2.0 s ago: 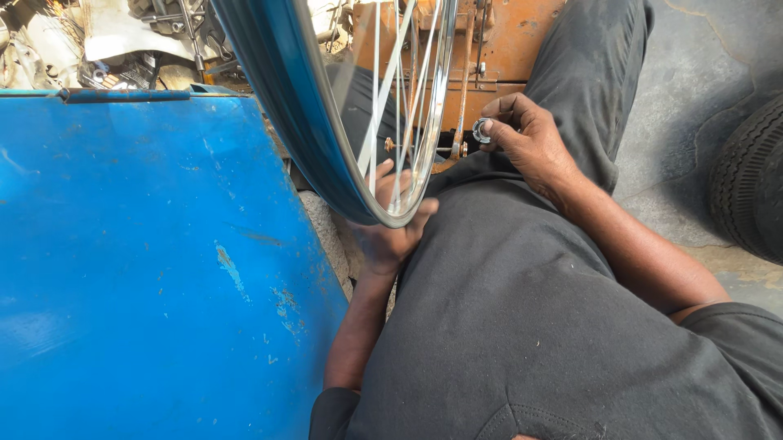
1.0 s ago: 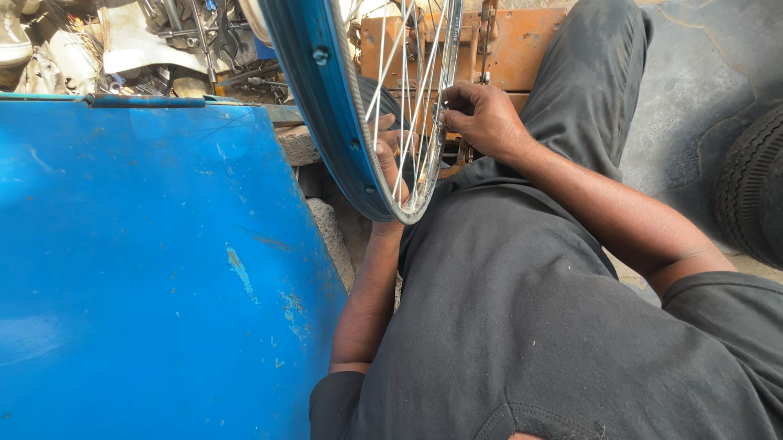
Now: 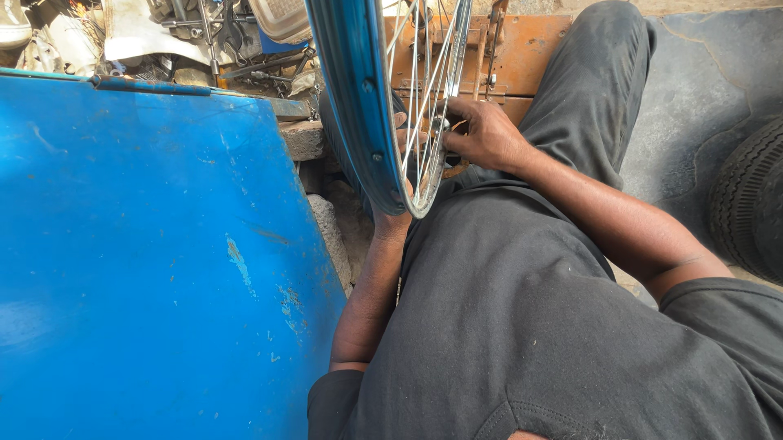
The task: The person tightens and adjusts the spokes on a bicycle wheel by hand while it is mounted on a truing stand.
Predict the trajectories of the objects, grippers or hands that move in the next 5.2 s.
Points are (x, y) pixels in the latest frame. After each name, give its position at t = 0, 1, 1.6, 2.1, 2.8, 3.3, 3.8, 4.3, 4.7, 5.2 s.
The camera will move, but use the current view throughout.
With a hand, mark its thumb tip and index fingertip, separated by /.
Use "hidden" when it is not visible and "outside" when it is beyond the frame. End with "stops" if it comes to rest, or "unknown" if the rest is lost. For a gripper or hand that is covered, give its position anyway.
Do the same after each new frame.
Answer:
blue-rimmed spoked bicycle wheel: (387, 98) (389, 98) (388, 97) (388, 101) (390, 100) (390, 98) (397, 97) (398, 98) (402, 96) (397, 100)
small round metal spoke wrench: (442, 126) (451, 112) (443, 136) (440, 150) (457, 118) (444, 129) (443, 139) (446, 137) (447, 128) (464, 106)
left hand: (418, 166)/(394, 143) (419, 151)/(413, 132) (415, 130)/(423, 131) (418, 144)/(414, 124) (417, 150)/(414, 130) (417, 174)/(402, 152) (408, 157)/(400, 149) (379, 133)/(388, 133) (419, 160)/(397, 139) (420, 164)/(424, 129)
right hand: (442, 134)/(435, 113) (455, 110)/(459, 103) (446, 139)/(447, 129) (439, 153)/(434, 136) (460, 113)/(463, 102) (444, 133)/(449, 120) (440, 138)/(447, 117) (438, 141)/(451, 127) (437, 136)/(441, 128) (464, 105)/(466, 94)

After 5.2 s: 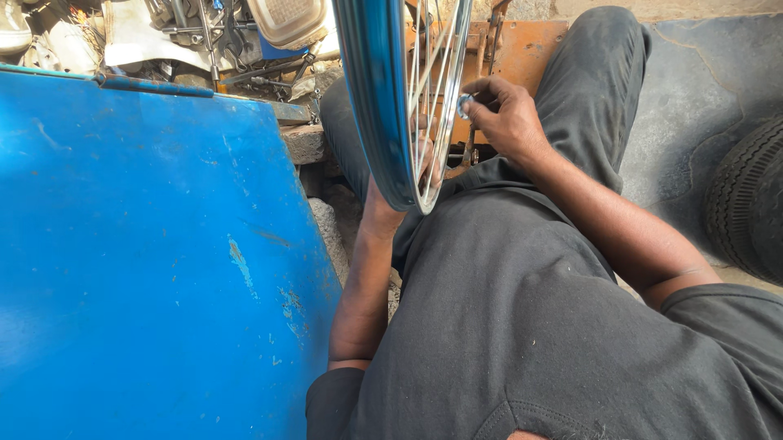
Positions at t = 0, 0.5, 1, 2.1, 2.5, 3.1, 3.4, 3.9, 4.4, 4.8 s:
small round metal spoke wrench: (465, 106) (446, 131) (444, 135) (452, 124) (452, 113) (448, 131) (444, 126) (450, 113) (453, 107) (448, 122)
left hand: (423, 161)/(426, 127) (408, 142)/(401, 124) (411, 143)/(406, 140) (430, 161)/(415, 141) (424, 166)/(406, 144) (421, 167)/(393, 143) (423, 169)/(389, 144) (424, 160)/(413, 146) (409, 141)/(408, 136) (410, 149)/(406, 141)
right hand: (464, 105)/(466, 94) (444, 132)/(452, 121) (444, 138)/(452, 126) (454, 121)/(460, 115) (455, 117)/(454, 104) (449, 136)/(446, 122) (446, 130)/(437, 113) (448, 116)/(450, 108) (454, 110)/(454, 93) (449, 125)/(457, 115)

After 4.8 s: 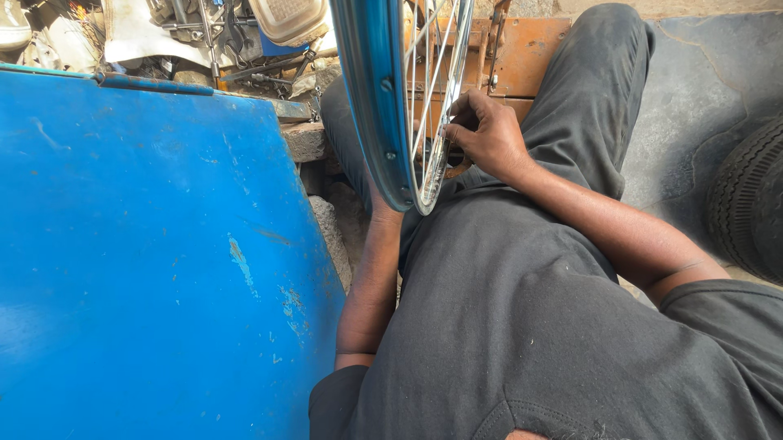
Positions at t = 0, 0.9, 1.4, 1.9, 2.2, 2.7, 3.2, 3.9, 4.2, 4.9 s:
blue-rimmed spoked bicycle wheel: (399, 98) (402, 98) (407, 96) (408, 83) (412, 85) (415, 83) (417, 74) (442, 29) (445, 29) outside
small round metal spoke wrench: (445, 123) (447, 127) (451, 125) (447, 128) (446, 131) (448, 140) (447, 142) (451, 130) (472, 114) hidden
left hand: (408, 150)/(404, 142) (422, 157)/(417, 138) (423, 156)/(418, 137) (427, 155)/(417, 145) (428, 155)/(420, 151) (428, 160)/(416, 151) (433, 160)/(422, 154) (428, 142)/(422, 134) (421, 128)/(424, 114) (349, 145)/(358, 113)
right hand: (447, 126)/(454, 116) (447, 132)/(453, 117) (450, 130)/(451, 112) (448, 133)/(452, 118) (445, 135)/(456, 122) (443, 144)/(455, 130) (439, 145)/(449, 134) (445, 130)/(452, 115) (471, 118)/(476, 107) (488, 133)/(487, 127)

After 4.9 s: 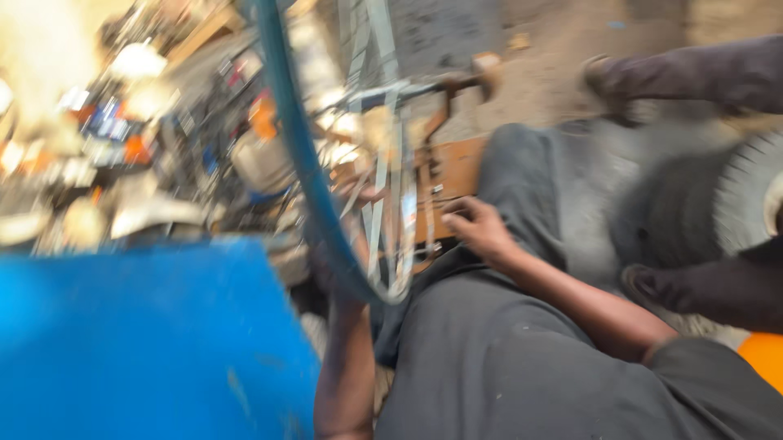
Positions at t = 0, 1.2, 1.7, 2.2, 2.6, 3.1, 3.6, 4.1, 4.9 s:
blue-rimmed spoked bicycle wheel: (343, 141) (366, 92) (315, 103) (301, 100) (302, 90) (349, 160) (373, 174) (349, 199) (347, 199)
left hand: (329, 250)/(334, 224) (303, 205)/(317, 156) (341, 241)/(340, 228) (355, 255)/(346, 245) (393, 270)/(387, 252) (399, 280)/(385, 257) (408, 270)/(393, 254) (407, 267)/(385, 245) (409, 269)/(382, 248)
right hand: (447, 219)/(446, 214) (438, 243)/(435, 234) (441, 240)/(435, 232) (439, 229)/(433, 227) (443, 227)/(438, 228) (435, 236)/(431, 236) (441, 230)/(439, 225) (436, 221)/(437, 220) (437, 230)/(443, 228)

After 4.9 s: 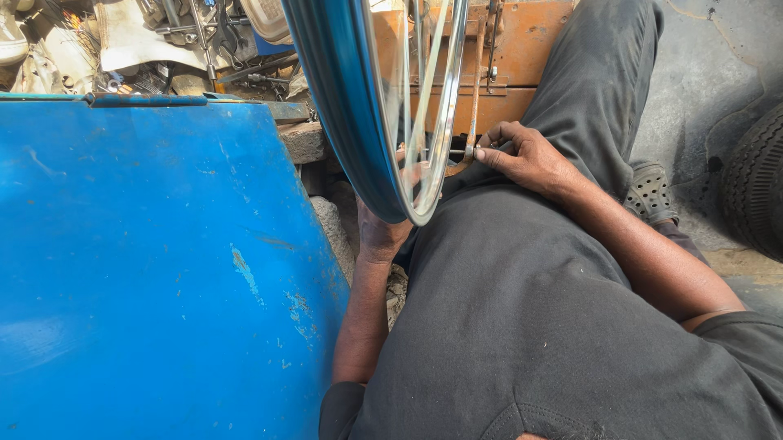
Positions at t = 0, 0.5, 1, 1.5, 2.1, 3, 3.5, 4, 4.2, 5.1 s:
blue-rimmed spoked bicycle wheel: (377, 100) (380, 102) (381, 103) (384, 102) (395, 99) (400, 100) (403, 102) stops
small round metal spoke wrench: (478, 152) (481, 147) (482, 144) (448, 138) (444, 143) stops
left hand: (439, 195)/(411, 167) (438, 194)/(411, 177) (430, 189)/(420, 178) (412, 180)/(408, 172) (432, 170)/(418, 157) (427, 162)/(420, 155) (431, 158)/(424, 151) (431, 158)/(421, 147) (430, 158)/(422, 143) (430, 153)/(423, 138)
right hand: (480, 153)/(486, 150) (485, 141)/(491, 141) (487, 137)/(491, 136) (456, 138)/(449, 125) (446, 146)/(448, 133) (443, 140)/(435, 134) (443, 143)/(442, 128) (443, 140)/(451, 137) (445, 139)/(452, 136) (440, 149)/(449, 132)

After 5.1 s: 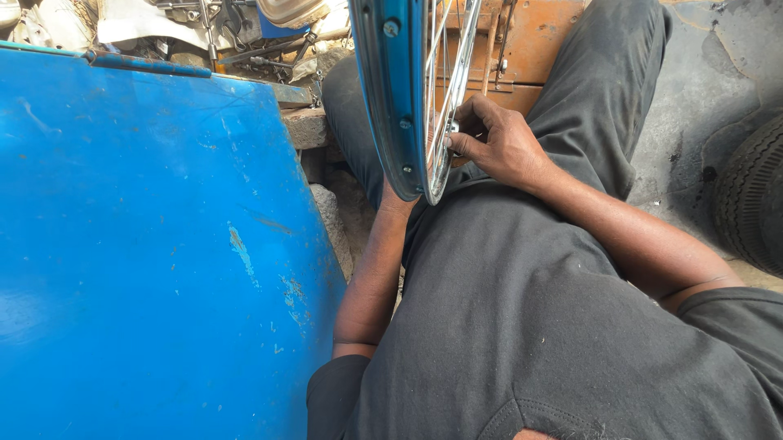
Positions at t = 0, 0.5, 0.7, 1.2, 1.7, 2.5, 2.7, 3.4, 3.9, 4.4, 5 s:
blue-rimmed spoked bicycle wheel: (412, 93) (415, 93) (410, 93) (412, 94) (410, 94) (412, 95) (412, 93) (418, 93) (410, 59) (408, 27) (404, 25)
left hand: (434, 145)/(427, 130) (432, 144)/(426, 135) (432, 144)/(426, 137) (432, 145)/(427, 135) (433, 149)/(427, 134) (432, 148)/(426, 136) (430, 145)/(427, 137) (437, 151)/(429, 146) (434, 151)/(429, 128) stops
right hand: (447, 138)/(456, 122) (451, 132)/(457, 125) (451, 132)/(456, 123) (450, 130)/(443, 126) (454, 122)/(450, 116) (449, 139)/(444, 129) (448, 145)/(440, 132) (454, 128)/(450, 124) (447, 147)/(443, 125) (444, 151)/(442, 131) (456, 130)/(453, 120)

